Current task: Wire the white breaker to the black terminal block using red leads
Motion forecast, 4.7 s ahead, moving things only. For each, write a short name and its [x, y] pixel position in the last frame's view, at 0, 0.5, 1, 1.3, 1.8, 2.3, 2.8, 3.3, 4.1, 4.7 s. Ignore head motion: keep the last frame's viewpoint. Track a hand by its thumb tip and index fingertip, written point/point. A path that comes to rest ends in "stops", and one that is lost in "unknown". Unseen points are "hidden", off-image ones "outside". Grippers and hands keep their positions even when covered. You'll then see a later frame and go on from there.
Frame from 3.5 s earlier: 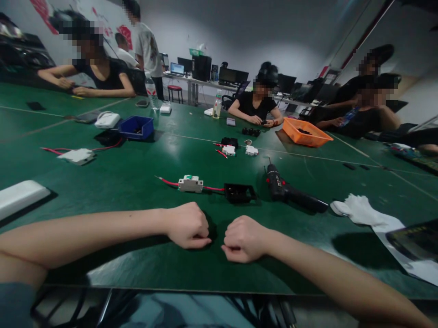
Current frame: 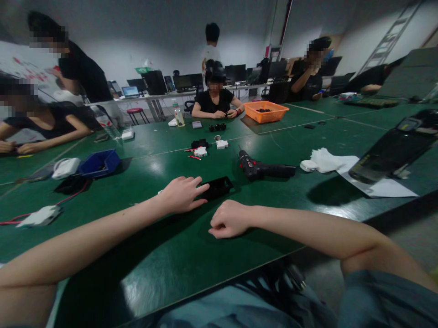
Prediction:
wired breaker and terminal block assembly: [196, 190] [194, 192] [192, 192] [192, 192] [188, 189] [158, 183] [137, 192] [137, 191] [141, 190] [142, 190]
left hand: [206, 201]/[208, 188] [205, 198]/[207, 189] [201, 196]/[206, 188] [205, 198]/[207, 187] [198, 191]/[201, 182] [169, 181]/[162, 180] [144, 177]/[136, 180] [142, 178]/[135, 178] [146, 182]/[145, 166] [146, 180]/[144, 165]
right hand: [211, 232]/[225, 231] [212, 232]/[226, 231] [212, 232]/[226, 231] [212, 232]/[226, 231] [211, 232]/[226, 231] [211, 232]/[227, 230] [211, 232]/[226, 231] [211, 232]/[226, 231] [194, 163]/[197, 159] [198, 159]/[202, 156]

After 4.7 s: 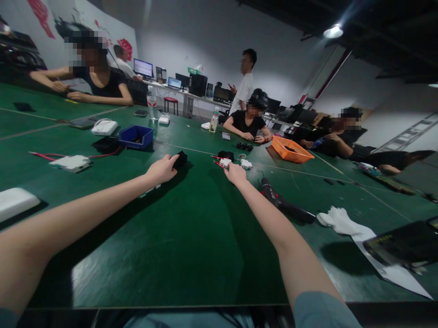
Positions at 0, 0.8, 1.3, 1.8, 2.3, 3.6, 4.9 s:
short red lead: [223, 167] [213, 194] [209, 219] stops
white circuit breaker: [226, 162] [226, 162] [226, 162] [225, 163] [226, 184] [218, 213] [218, 213]
left hand: [175, 169]/[179, 155] [172, 167]/[174, 155] [173, 165]/[171, 157] [171, 165]/[169, 157] [169, 165]/[170, 155] [178, 171]/[176, 154] [172, 169]/[174, 159]
right hand: [226, 169]/[229, 168] [223, 198]/[223, 199] [223, 195]/[224, 191] [220, 169]/[224, 164] [220, 194]/[223, 186] [211, 185]/[217, 184] [216, 166]/[217, 165]

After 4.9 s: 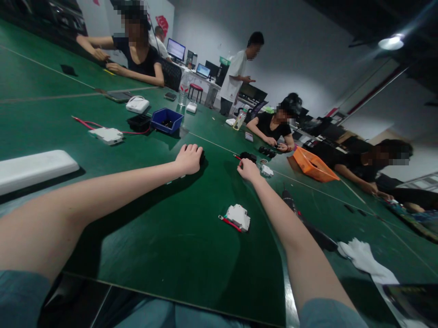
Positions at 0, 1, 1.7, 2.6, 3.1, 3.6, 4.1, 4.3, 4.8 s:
short red lead: [238, 159] [244, 161] [239, 158] [244, 166] [242, 196] [241, 205] stops
black terminal block: [248, 158] [248, 158] [248, 158] [248, 158] [248, 158] [249, 158] [249, 166] [251, 185] [252, 198]
left hand: [198, 161]/[201, 151] [206, 160]/[202, 154] [202, 162]/[206, 149] [192, 158]/[201, 150] [205, 162]/[209, 152] [211, 158]/[202, 162] stops
right hand: [239, 167]/[240, 166] [234, 174]/[233, 181] [238, 161]/[239, 157] [245, 170]/[245, 169] [250, 202]/[247, 201] [249, 160]/[251, 153] [249, 170]/[252, 164] [252, 190]/[253, 180] [257, 206]/[260, 197]

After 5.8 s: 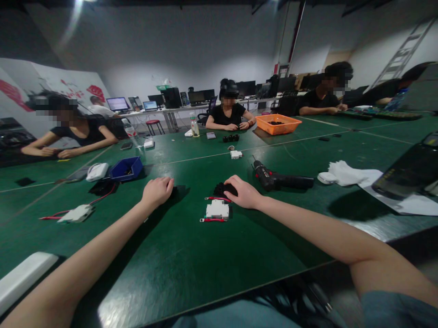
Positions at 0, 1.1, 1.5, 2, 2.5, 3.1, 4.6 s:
wired breaker and terminal block assembly: [157, 200] [157, 200] [157, 201] [152, 205] [148, 204] [149, 206] [215, 160]
left hand: [174, 181]/[170, 187] [174, 180]/[170, 187] [174, 180]/[170, 187] [165, 171]/[168, 177] [150, 214]/[152, 209] [151, 208]/[154, 201] [222, 157]/[219, 152]

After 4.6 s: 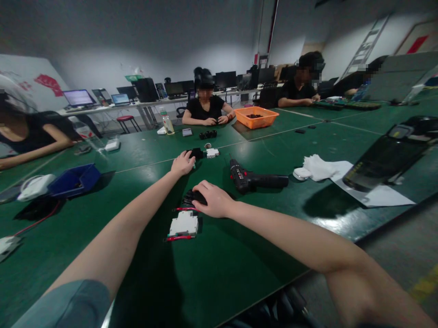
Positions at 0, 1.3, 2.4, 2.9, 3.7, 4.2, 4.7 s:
wired breaker and terminal block assembly: [187, 161] [170, 167] stops
short red lead: [181, 238] [181, 238] [180, 247] [179, 256] [168, 218] stops
white circuit breaker: [184, 224] [184, 224] [188, 226] [191, 230] [194, 214] stops
left hand: [195, 157]/[192, 152] [163, 246]/[168, 231] [161, 250]/[174, 231] [162, 256]/[168, 246] [147, 226]/[156, 225] [151, 227]/[160, 227] [149, 227]/[159, 228]
right hand: [194, 203]/[192, 193] [200, 191]/[199, 183] [181, 237]/[186, 218] [189, 246]/[182, 223] [191, 225]/[189, 211] stops

